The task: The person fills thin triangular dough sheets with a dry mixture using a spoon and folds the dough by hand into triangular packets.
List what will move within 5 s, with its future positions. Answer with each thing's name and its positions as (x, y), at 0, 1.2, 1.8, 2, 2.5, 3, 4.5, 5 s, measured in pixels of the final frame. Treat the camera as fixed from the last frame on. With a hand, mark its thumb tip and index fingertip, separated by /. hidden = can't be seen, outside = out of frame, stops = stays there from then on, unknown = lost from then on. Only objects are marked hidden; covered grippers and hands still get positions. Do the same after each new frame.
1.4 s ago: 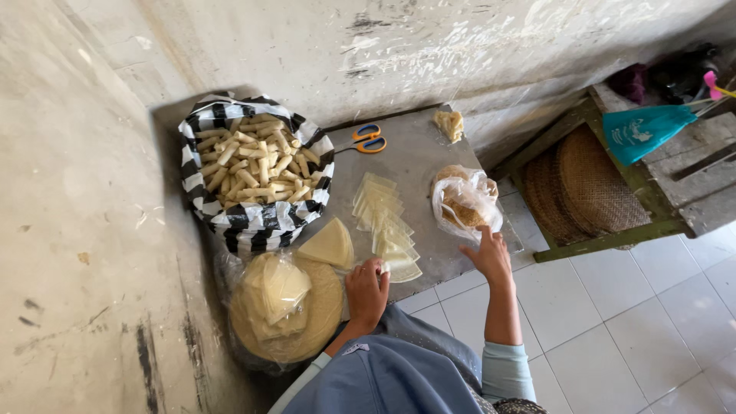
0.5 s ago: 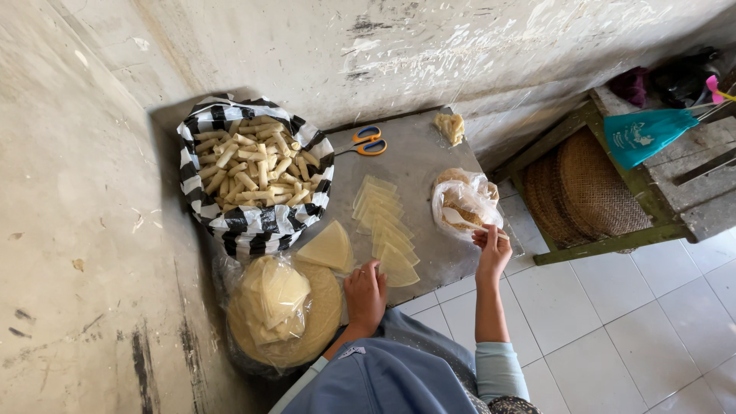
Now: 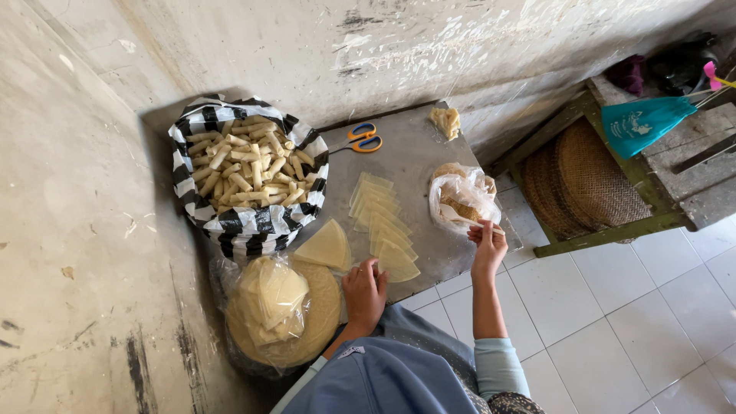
white plastic spoon: (471, 223) (414, 271) (460, 217) (458, 224) stops
right hand: (491, 222)/(480, 223) (431, 281)/(426, 273) (469, 235)/(468, 221) (485, 261)/(492, 243) (409, 270)/(416, 264) (396, 276)/(402, 253) (395, 262)/(400, 254) (397, 260)/(396, 256)

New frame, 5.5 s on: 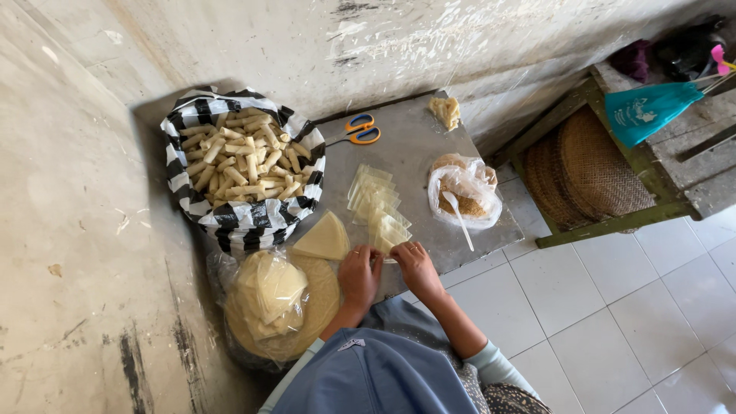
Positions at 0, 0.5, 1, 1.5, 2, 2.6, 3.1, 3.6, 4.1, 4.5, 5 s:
thin triangular dough sheet: (388, 252) (387, 247) (386, 239) (379, 240) (375, 243) (239, 121) stops
left hand: (382, 256)/(376, 253) (373, 253)/(370, 244) (372, 254)/(368, 247) (374, 247)/(373, 242) (368, 245)/(368, 244) (399, 272)/(393, 255) (382, 256)/(374, 247) (381, 257)/(373, 252) (379, 256)/(374, 253) (381, 256)/(369, 247) (380, 252)/(371, 254)
right hand: (396, 257)/(393, 251) (408, 268)/(391, 239) (398, 244)/(392, 222) (387, 244)/(387, 225) (384, 246)/(381, 231) (371, 200)/(367, 183) (473, 229)/(462, 214) (480, 212)/(481, 196) (462, 180)/(468, 180) (478, 199)/(490, 181) (430, 241)/(433, 227)

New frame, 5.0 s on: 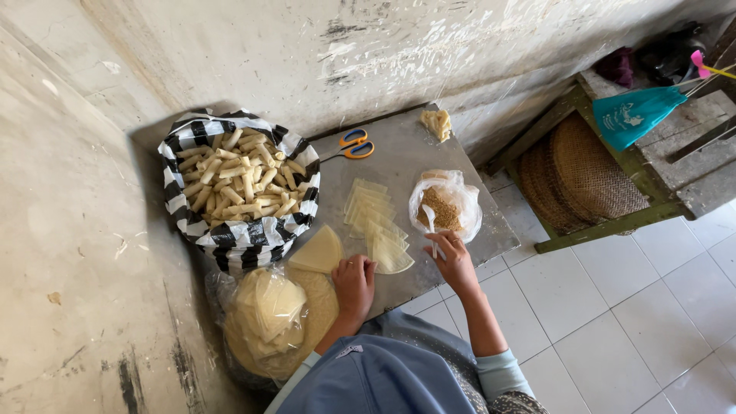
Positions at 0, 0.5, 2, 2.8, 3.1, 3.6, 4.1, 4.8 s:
white plastic spoon: (432, 227) (453, 223) (454, 224) (438, 236) (410, 258) (408, 261) (442, 222) (436, 232)
right hand: (426, 250)/(428, 236) (459, 233)/(458, 228) (472, 233)/(465, 228) (469, 247)/(458, 243) (432, 262)/(423, 258) (424, 271)/(420, 265) (451, 242)/(448, 231) (405, 264)/(411, 251)

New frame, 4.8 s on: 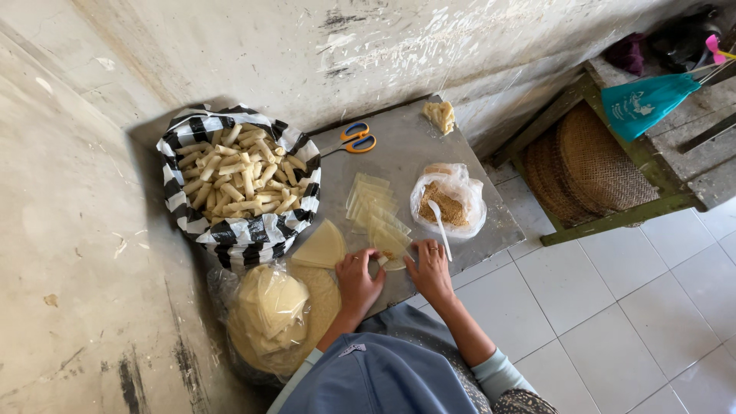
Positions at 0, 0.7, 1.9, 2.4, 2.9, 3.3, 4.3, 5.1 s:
left hand: (382, 269)/(376, 252) (380, 266)/(380, 259) (380, 265)/(380, 260) (382, 262)/(379, 257) (380, 251)/(374, 250) (382, 254)/(376, 251) (380, 251)/(372, 251) (372, 244)/(368, 236)
right hand: (408, 258)/(415, 245) (407, 254)/(411, 251) (401, 260)/(399, 253) (393, 268)/(394, 253) (391, 249)/(390, 245) (392, 252)/(390, 247) (387, 250)/(393, 244) (388, 257)/(389, 251)

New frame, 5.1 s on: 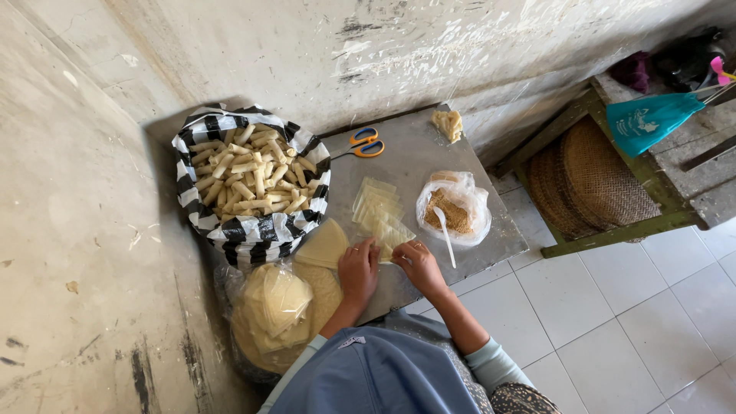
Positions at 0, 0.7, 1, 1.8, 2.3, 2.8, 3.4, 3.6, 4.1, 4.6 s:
white plastic spoon: (446, 233) (446, 233) (446, 233) (445, 228) (461, 225) (475, 226) (457, 234) (432, 247) (413, 260) (452, 226)
thin triangular dough sheet: (386, 252) (385, 242) (390, 221) hidden hidden hidden hidden hidden hidden hidden
left hand: (378, 247)/(374, 238) (377, 253)/(372, 242) (393, 261)/(388, 252) (388, 260)/(373, 254) (387, 257)/(379, 255) (387, 257)/(380, 251) (386, 260)/(379, 245) stops
right hand: (394, 260)/(395, 255) (397, 250)/(391, 224) (392, 220)/(392, 203) (453, 252)/(444, 228) (467, 225)/(460, 221) (490, 224)/(476, 220) (476, 232)/(460, 231) (450, 241)/(434, 243) (420, 265)/(413, 258) (453, 236)/(450, 227)

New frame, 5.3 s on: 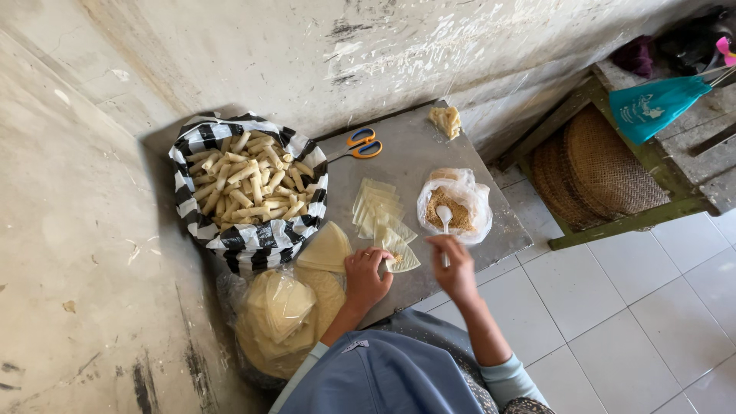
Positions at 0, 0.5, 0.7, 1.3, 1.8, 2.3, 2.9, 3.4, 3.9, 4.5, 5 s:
left hand: (386, 272)/(389, 259) (388, 270)/(389, 261) (388, 270)/(390, 261) (388, 265)/(390, 258) (388, 257)/(381, 250) (385, 257)/(382, 254) (387, 258)/(381, 255) (388, 259)/(383, 256) (389, 263)/(386, 257) (387, 258)/(381, 258) (385, 269)/(378, 267)
right hand: (434, 248)/(430, 240) (411, 260)/(417, 252) (408, 259)/(413, 245) (397, 270)/(395, 249) (397, 257)/(398, 247) (397, 258)/(398, 248) (398, 256)/(403, 252) (401, 255)/(403, 252) (399, 261)/(401, 256) (401, 257)/(401, 253) (397, 266)/(398, 262)

